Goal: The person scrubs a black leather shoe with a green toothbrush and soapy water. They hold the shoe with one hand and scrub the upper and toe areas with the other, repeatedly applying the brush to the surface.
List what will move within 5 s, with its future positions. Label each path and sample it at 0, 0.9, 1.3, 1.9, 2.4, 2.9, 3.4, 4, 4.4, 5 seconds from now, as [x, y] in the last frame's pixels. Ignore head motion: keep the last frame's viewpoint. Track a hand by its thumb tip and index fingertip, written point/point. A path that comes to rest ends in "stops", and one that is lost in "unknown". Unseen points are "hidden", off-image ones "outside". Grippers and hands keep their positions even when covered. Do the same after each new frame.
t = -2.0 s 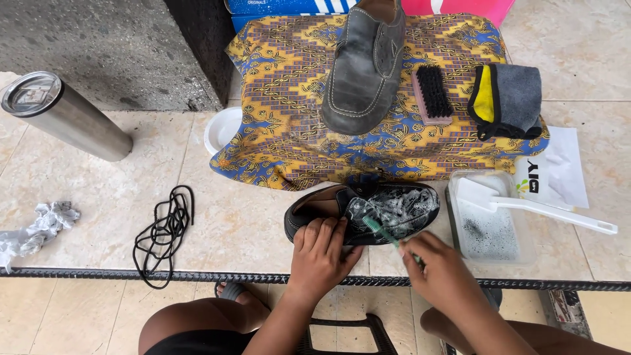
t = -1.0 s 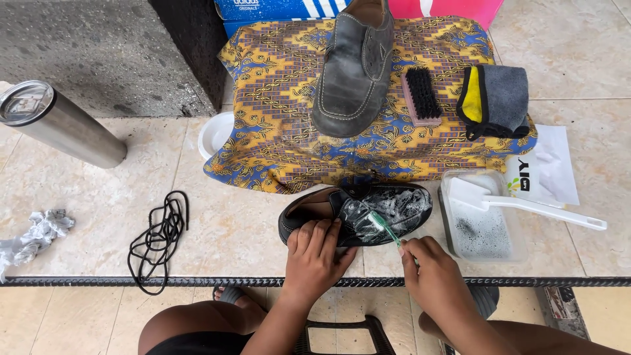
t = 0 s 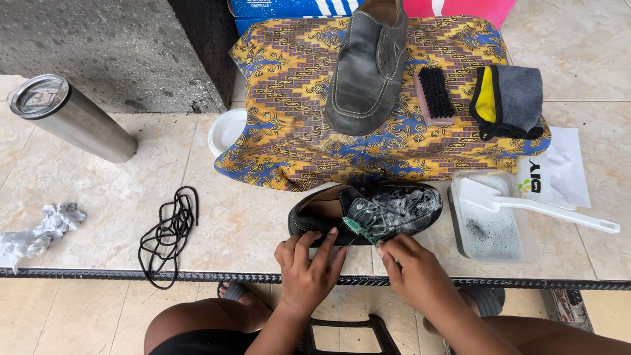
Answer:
black leather shoe with soap foam: [365, 213] [365, 214] [365, 213] [366, 213] [366, 213] [368, 213] [368, 214] [367, 215] [372, 215] [382, 217]
green toothbrush: [371, 238] [383, 234] [380, 236] [371, 243] [392, 241] [372, 260] [402, 251] [401, 253] [429, 246] [502, 248]
left hand: [345, 247]/[335, 233] [346, 246]/[330, 230] [345, 246]/[328, 229] [346, 246]/[329, 231] [346, 246]/[329, 231] [347, 247]/[330, 230] [347, 246]/[330, 231] [346, 247]/[331, 232] [373, 258]/[367, 245] [495, 272]/[482, 245]
right hand: [385, 256]/[380, 250] [394, 256]/[391, 255] [391, 257]/[389, 252] [385, 262]/[382, 261] [406, 260]/[403, 254] [384, 279]/[386, 282] [415, 273]/[412, 268] [414, 280]/[412, 274] [438, 274]/[434, 269] [520, 265]/[509, 256]

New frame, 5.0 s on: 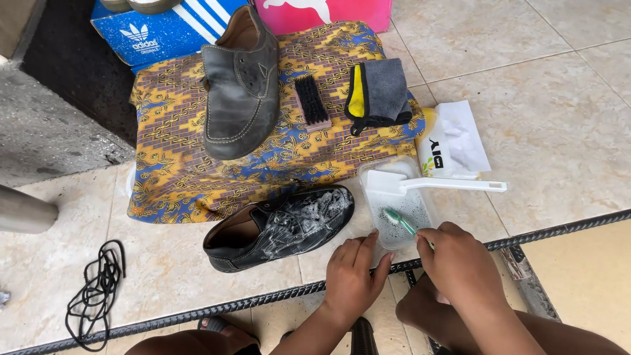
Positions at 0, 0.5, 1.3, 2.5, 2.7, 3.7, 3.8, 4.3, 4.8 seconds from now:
green toothbrush: [409, 229] [348, 238] [338, 245] [327, 211] [309, 222] [334, 221] [350, 209] [316, 240] [339, 233]
left hand: [391, 255]/[376, 232] [279, 261]/[269, 252] [269, 261]/[244, 247] stops
right hand: [424, 241]/[419, 235] [355, 262]/[356, 253] [341, 272]/[343, 269] [329, 232]/[327, 227] [314, 243]/[310, 238] [341, 238]/[339, 240] [355, 226]/[354, 220] [326, 262]/[324, 256] [344, 255]/[344, 248]

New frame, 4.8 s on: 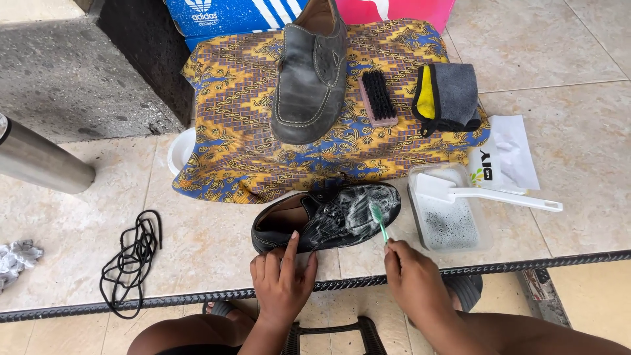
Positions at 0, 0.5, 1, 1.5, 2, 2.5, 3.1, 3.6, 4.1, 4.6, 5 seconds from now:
green toothbrush: [385, 233] [367, 256] [402, 228] [399, 224] [393, 238] [384, 250] [373, 255] [350, 265] [355, 254] [331, 271] [334, 262]
right hand: [389, 255]/[388, 249] [372, 280]/[375, 280] [401, 250]/[404, 245] [396, 245]/[400, 240] [387, 260]/[392, 256] [380, 269]/[381, 268] [369, 277]/[372, 272] [351, 292]/[352, 282] [355, 280]/[355, 272] [345, 293]/[341, 285] [344, 288]/[343, 273]

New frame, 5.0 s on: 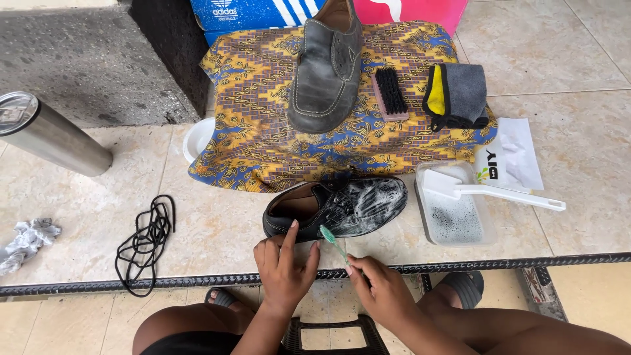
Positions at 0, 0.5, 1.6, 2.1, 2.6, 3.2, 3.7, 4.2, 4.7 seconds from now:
green toothbrush: [341, 250] [340, 239] [358, 208] [351, 209] [347, 220] [354, 223] [425, 200] [473, 229] [406, 223]
left hand: [316, 243]/[295, 225] [292, 226]/[285, 213] [294, 227]/[286, 212] [309, 231]/[302, 218] [309, 233]/[302, 219] [308, 232]/[303, 219] [312, 235]/[306, 226] [435, 264]/[432, 247] [307, 239]/[278, 220]
right hand: [350, 275]/[350, 262] [351, 260]/[349, 255] [370, 227]/[364, 216] [370, 225]/[359, 212] [361, 236]/[352, 225] [369, 241]/[363, 235] [437, 221]/[431, 210] [486, 235]/[478, 231] [418, 240]/[413, 228]

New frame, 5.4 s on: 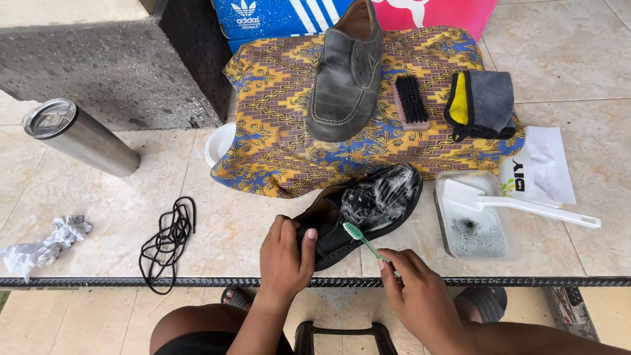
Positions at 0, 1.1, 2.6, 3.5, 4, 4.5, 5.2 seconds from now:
black leather shoe with soap foam: [355, 212] [361, 218] [348, 210] [349, 210] [350, 210] [334, 209] [336, 209]
green toothbrush: [372, 248] [362, 255] [373, 238] [408, 219] [410, 220] [374, 235] [399, 223]
left hand: [310, 231]/[299, 233] [321, 246]/[315, 244] [292, 217]/[289, 233] [293, 222]/[288, 223] [294, 222]/[288, 222] [273, 216]/[270, 214] [274, 217]/[271, 211]
right hand: [383, 269]/[379, 252] [377, 277]/[369, 261] [386, 264]/[383, 251] [420, 245]/[416, 238] [419, 245]/[416, 232] [387, 261]/[382, 247] [406, 253]/[405, 247]

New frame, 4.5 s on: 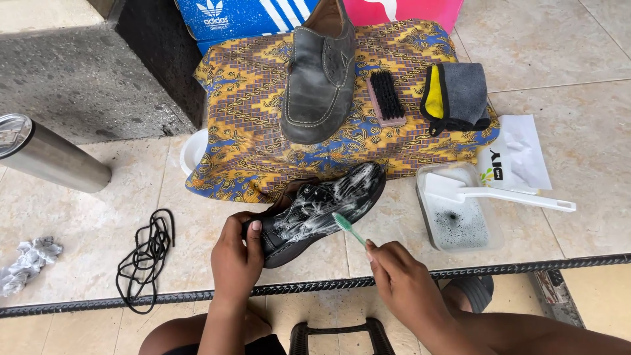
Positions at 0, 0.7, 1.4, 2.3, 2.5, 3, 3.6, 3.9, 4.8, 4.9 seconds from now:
black leather shoe with soap foam: [317, 212] [319, 212] [317, 212] [317, 212] [317, 211] [319, 215] [322, 213] [333, 215] [327, 214] [320, 216]
green toothbrush: [359, 237] [383, 221] [382, 215] [398, 191] [381, 207] [391, 210] [345, 245] [335, 262] [358, 234] [356, 235]
left hand: [254, 224]/[252, 222] [255, 225]/[252, 219] [254, 225]/[250, 221] [255, 225]/[252, 220] [254, 223]/[251, 221] [257, 228]/[253, 223] [262, 228]/[258, 231] [273, 235]/[269, 241] [259, 233]/[267, 236] [254, 243]/[260, 227]
right hand: [373, 262]/[367, 248] [392, 251]/[390, 245] [393, 244]/[390, 239] [406, 213]/[402, 202] [392, 234]/[389, 235] [403, 233]/[398, 232] [363, 271]/[357, 256] [360, 288]/[346, 268] [374, 260]/[367, 249] [370, 262]/[366, 249]

